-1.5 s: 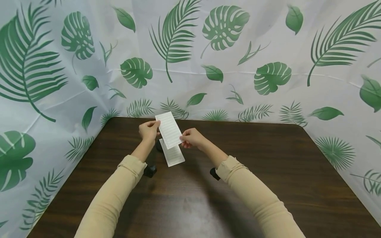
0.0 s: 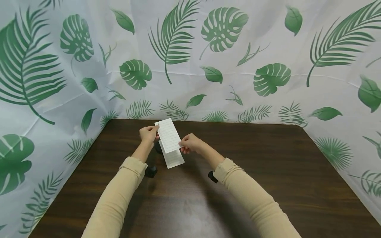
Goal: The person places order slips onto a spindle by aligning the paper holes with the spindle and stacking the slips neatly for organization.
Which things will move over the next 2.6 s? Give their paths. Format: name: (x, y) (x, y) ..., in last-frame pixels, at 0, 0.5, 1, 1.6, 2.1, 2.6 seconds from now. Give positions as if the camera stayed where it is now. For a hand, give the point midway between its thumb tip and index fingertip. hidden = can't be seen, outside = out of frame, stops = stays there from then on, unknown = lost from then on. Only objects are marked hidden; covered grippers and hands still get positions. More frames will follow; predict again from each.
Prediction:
white lined order slip: (168, 136) (169, 139) (170, 144) (170, 150) (170, 152) hidden
left hand: (165, 126) (167, 130) (167, 135) (167, 142) (167, 143) unknown
right hand: (186, 146) (185, 150) (186, 154) (188, 158) (187, 161) unknown

